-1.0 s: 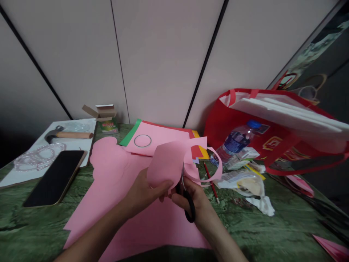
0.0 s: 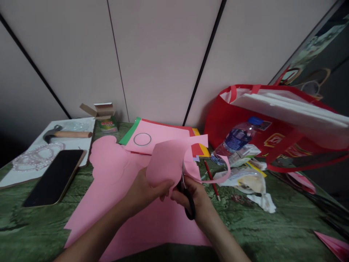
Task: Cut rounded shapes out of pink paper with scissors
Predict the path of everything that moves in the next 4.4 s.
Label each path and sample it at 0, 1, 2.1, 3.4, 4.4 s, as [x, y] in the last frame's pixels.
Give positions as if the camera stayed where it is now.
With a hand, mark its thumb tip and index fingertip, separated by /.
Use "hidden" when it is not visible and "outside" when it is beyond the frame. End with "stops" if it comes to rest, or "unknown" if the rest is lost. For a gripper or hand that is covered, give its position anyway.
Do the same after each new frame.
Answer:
pink paper offcut: [191, 143] [190, 144] [192, 146] [193, 153] [194, 153]

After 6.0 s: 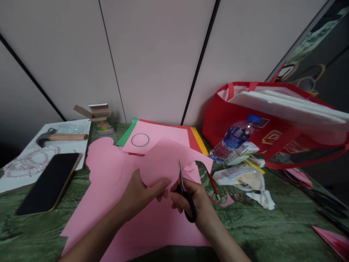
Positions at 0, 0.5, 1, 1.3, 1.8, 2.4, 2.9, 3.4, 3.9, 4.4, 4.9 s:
pink paper offcut: [192, 155] [192, 155] [191, 156] [192, 159] [190, 164] [192, 169] stops
left hand: [168, 180]/[165, 192] [167, 178]/[163, 191] [167, 178]/[160, 194] [163, 173]/[157, 193] [170, 181]/[164, 195] [171, 184]/[165, 195] [170, 185]/[163, 196] [170, 185]/[162, 197] [171, 183]/[162, 196] [168, 181]/[161, 195] [166, 181]/[159, 196]

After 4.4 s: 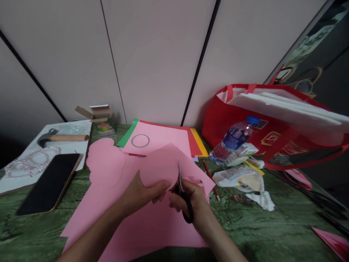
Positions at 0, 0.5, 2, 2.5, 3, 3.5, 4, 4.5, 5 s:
left hand: [168, 181]/[161, 195] [166, 182]/[159, 196] [167, 182]/[162, 188] [167, 182]/[162, 188] [166, 183]/[160, 192] [164, 181]/[158, 191] [163, 179]/[158, 189] [162, 178]/[156, 188] [161, 175]/[153, 186]

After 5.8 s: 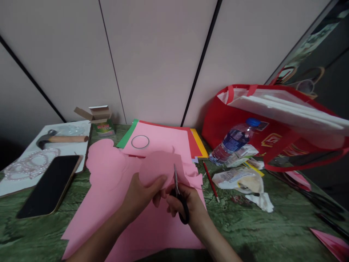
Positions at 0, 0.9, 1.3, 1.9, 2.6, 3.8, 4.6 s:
left hand: [166, 177]/[162, 198] [170, 182]/[162, 203] [171, 182]/[167, 198] [170, 180]/[157, 204] [166, 178]/[155, 199] [167, 181]/[161, 198] [166, 178]/[154, 194]
right hand: [163, 197]/[167, 196] [167, 197]/[171, 196] [168, 195]/[172, 196] [166, 197]/[172, 195] [168, 198]/[171, 195] [169, 198]/[176, 197] [168, 196]/[173, 192]

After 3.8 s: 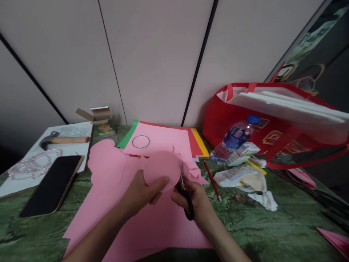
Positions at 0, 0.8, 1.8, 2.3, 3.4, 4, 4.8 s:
left hand: [167, 178]/[161, 195] [166, 176]/[154, 191] [164, 172]/[151, 192] [162, 168]/[158, 199] [171, 182]/[160, 205] [171, 182]/[159, 205] [169, 178]/[157, 203]

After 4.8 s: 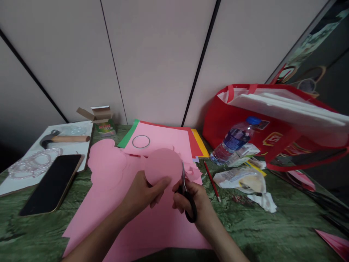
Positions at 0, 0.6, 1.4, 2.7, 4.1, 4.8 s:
left hand: [169, 178]/[157, 203] [167, 175]/[155, 202] [166, 173]/[155, 198] [164, 170]/[155, 194] [169, 177]/[157, 200] [164, 170]/[156, 194]
right hand: [173, 195]/[174, 190] [172, 195]/[175, 192] [172, 195]/[176, 196] [171, 187]/[176, 190] [170, 190]/[176, 190] [173, 186]/[178, 187]

